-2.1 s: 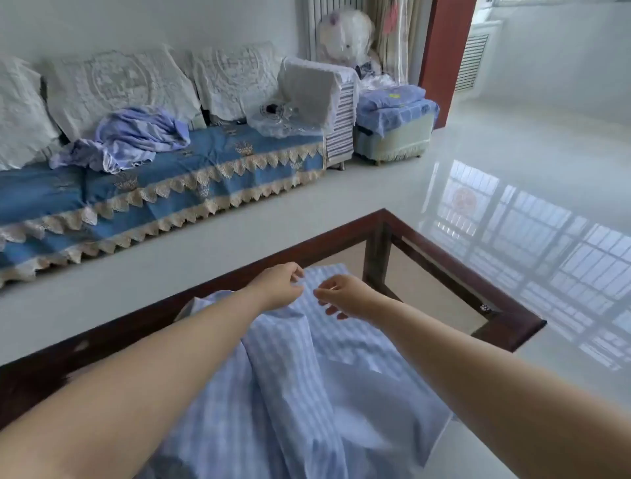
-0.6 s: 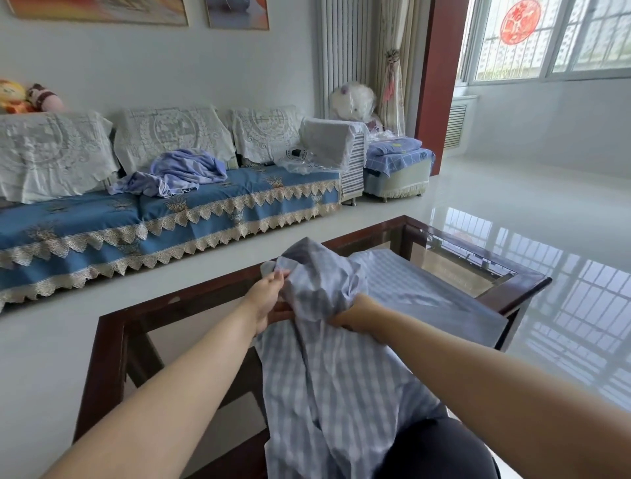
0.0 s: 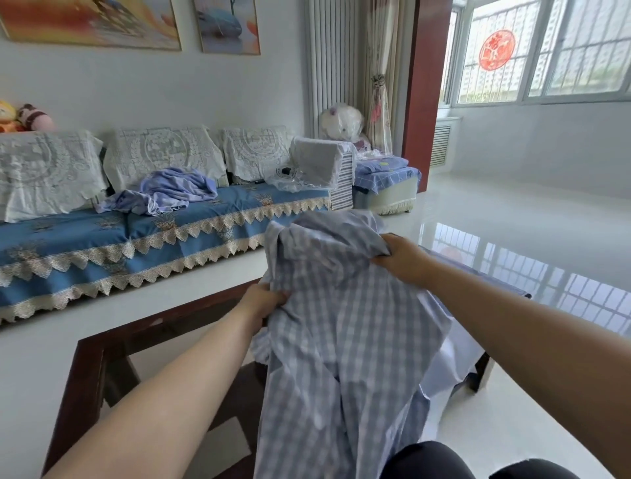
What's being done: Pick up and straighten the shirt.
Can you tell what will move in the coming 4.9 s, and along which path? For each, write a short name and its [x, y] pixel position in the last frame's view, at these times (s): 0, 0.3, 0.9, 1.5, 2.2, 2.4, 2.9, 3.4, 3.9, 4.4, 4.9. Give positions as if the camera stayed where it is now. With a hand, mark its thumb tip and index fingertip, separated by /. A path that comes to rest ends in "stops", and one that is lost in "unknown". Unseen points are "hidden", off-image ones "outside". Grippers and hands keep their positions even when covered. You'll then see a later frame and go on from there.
light blue checked shirt: [345, 336] [358, 309] [371, 313] [475, 322] [573, 382] [579, 390] outside outside outside outside [596, 445]
right hand: [371, 257]/[371, 255] [385, 211]/[382, 208] [415, 216]/[414, 210] [609, 237]/[624, 202] outside outside outside outside outside outside [613, 404]/[601, 416]

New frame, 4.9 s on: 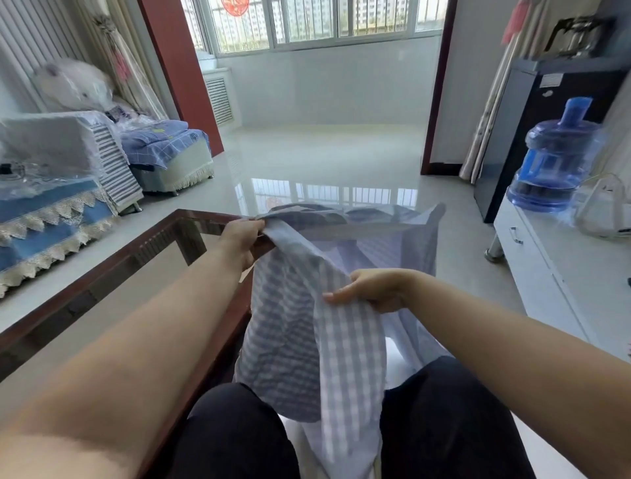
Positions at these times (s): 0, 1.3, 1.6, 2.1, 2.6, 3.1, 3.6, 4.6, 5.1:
light blue checked shirt: [330, 331] [340, 355] [353, 337] [358, 334] [371, 332] [376, 345] [377, 342] [374, 338] [386, 308]
left hand: [265, 224]/[272, 221] [348, 317]/[346, 292] [356, 293]/[356, 297] [371, 291]/[371, 294] [387, 303]/[383, 305] [369, 287]/[365, 288] [386, 264]/[385, 267] [383, 240]/[353, 253] [367, 240]/[367, 238]
right hand: [323, 300]/[326, 309] [340, 304]/[341, 309] [381, 314]/[387, 318] [419, 336]/[441, 329] [387, 271]/[384, 278] [435, 288]/[438, 287] [416, 259]/[413, 271] [404, 241]/[399, 248] [406, 138]/[401, 148]

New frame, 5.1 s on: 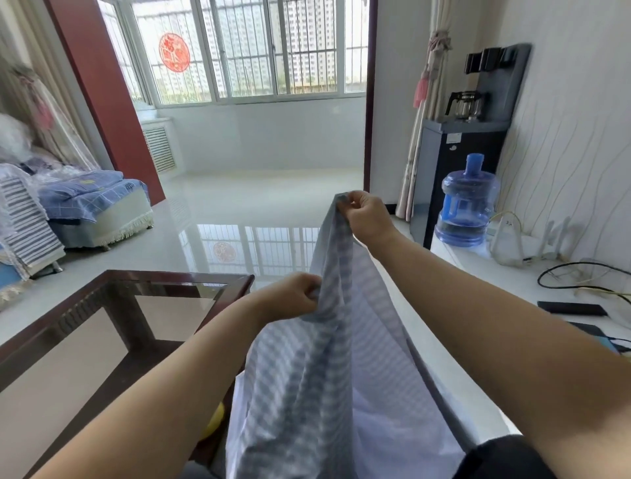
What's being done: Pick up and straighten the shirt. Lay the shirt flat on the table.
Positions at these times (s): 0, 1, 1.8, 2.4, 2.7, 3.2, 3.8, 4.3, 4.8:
light blue checked shirt: [335, 370] [370, 396] [388, 425] [393, 440] [391, 402] [369, 400] [370, 402] [370, 395] [337, 325]
left hand: [311, 300]/[309, 299] [361, 339]/[366, 323] [296, 412]/[285, 404] [325, 430]/[300, 418] [300, 392]/[291, 404] [359, 238]/[372, 272] [347, 334]/[336, 334] [303, 346]/[285, 358] [270, 207]/[267, 206]
right hand: [338, 201]/[335, 210] [390, 204]/[388, 212] [454, 262]/[441, 256] [464, 261]/[452, 260] [450, 209]/[440, 211] [364, 233]/[360, 249] [384, 232]/[377, 241] [426, 225]/[424, 240] [455, 147]/[444, 155]

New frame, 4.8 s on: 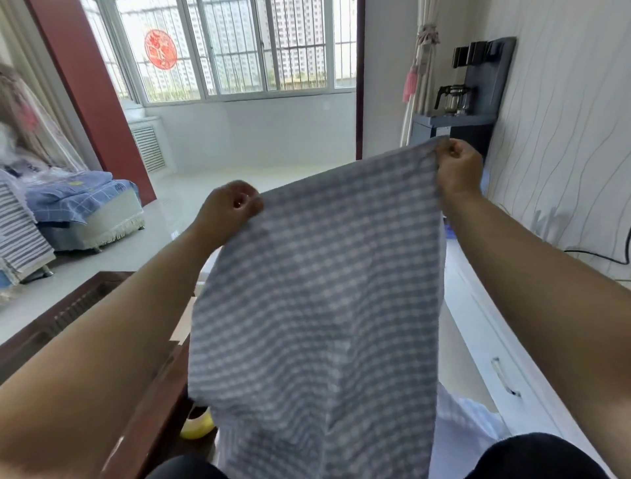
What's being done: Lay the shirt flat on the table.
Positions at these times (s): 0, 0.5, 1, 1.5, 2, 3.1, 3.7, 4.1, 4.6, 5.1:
light blue checked shirt: [330, 316] [349, 336] [353, 355] [354, 359] [357, 375] [351, 394] [347, 421] [339, 431] [356, 420] [406, 379]
left hand: [262, 203]/[259, 202] [280, 253]/[278, 262] [294, 272]/[290, 272] [285, 272]/[285, 281] [309, 280]/[311, 288] [295, 301]/[325, 287] [335, 314]/[333, 306] [338, 322]/[326, 315] [339, 333]/[325, 325] [327, 355]/[319, 359]
right hand: [441, 139]/[431, 147] [433, 151]/[427, 157] [447, 191]/[443, 207] [441, 207]/[437, 214] [408, 224]/[413, 221] [387, 249]/[382, 248] [340, 316]/[339, 320] [333, 322]/[327, 322] [376, 283]/[368, 286] [486, 185]/[477, 185]

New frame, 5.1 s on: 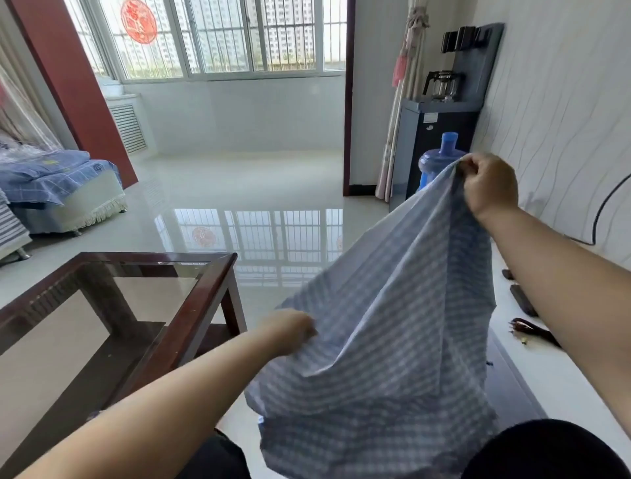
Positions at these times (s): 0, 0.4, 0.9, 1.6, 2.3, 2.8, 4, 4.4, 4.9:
light blue checked shirt: [389, 346] [391, 354] [389, 358] [374, 338] [365, 343] [363, 340] [348, 361] [338, 345] [359, 307]
left hand: [316, 326]/[308, 330] [275, 340]/[274, 331] [274, 360]/[277, 361] [215, 264]/[200, 271] [201, 242]/[184, 237] [204, 237]/[196, 237] [353, 197]/[346, 207] [337, 224]/[327, 204] [293, 298]/[288, 283]
right hand: [469, 163]/[460, 164] [473, 208]/[467, 209] [475, 207]/[471, 206] [496, 220]/[489, 223] [500, 231]/[489, 229] [493, 235]/[497, 235] [347, 229]/[336, 188] [353, 195]/[349, 198] [427, 103]/[417, 96]

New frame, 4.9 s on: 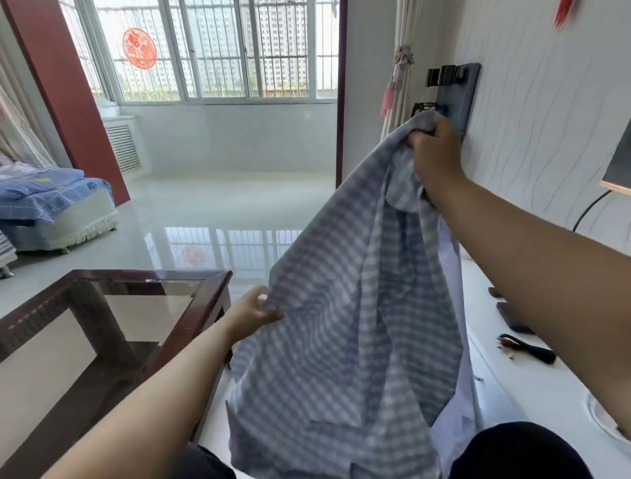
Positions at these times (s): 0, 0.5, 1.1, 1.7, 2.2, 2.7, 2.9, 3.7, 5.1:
light blue checked shirt: [355, 321] [352, 323] [335, 337] [334, 356] [327, 351] [321, 356] stops
left hand: [291, 313]/[286, 299] [247, 320]/[245, 325] [348, 228]/[318, 175] [248, 214]/[258, 205] [218, 224]/[219, 213] [325, 217]/[322, 232] [309, 215]/[306, 227] [315, 209]/[312, 223] [314, 201]/[311, 216]
right hand: [414, 137]/[404, 131] [448, 119]/[436, 109] [365, 181]/[355, 179] [386, 215]/[380, 198] [395, 201]/[389, 198] [324, 207]/[335, 197] [319, 247]/[338, 238] [339, 251]/[347, 243] [331, 273]/[333, 276]

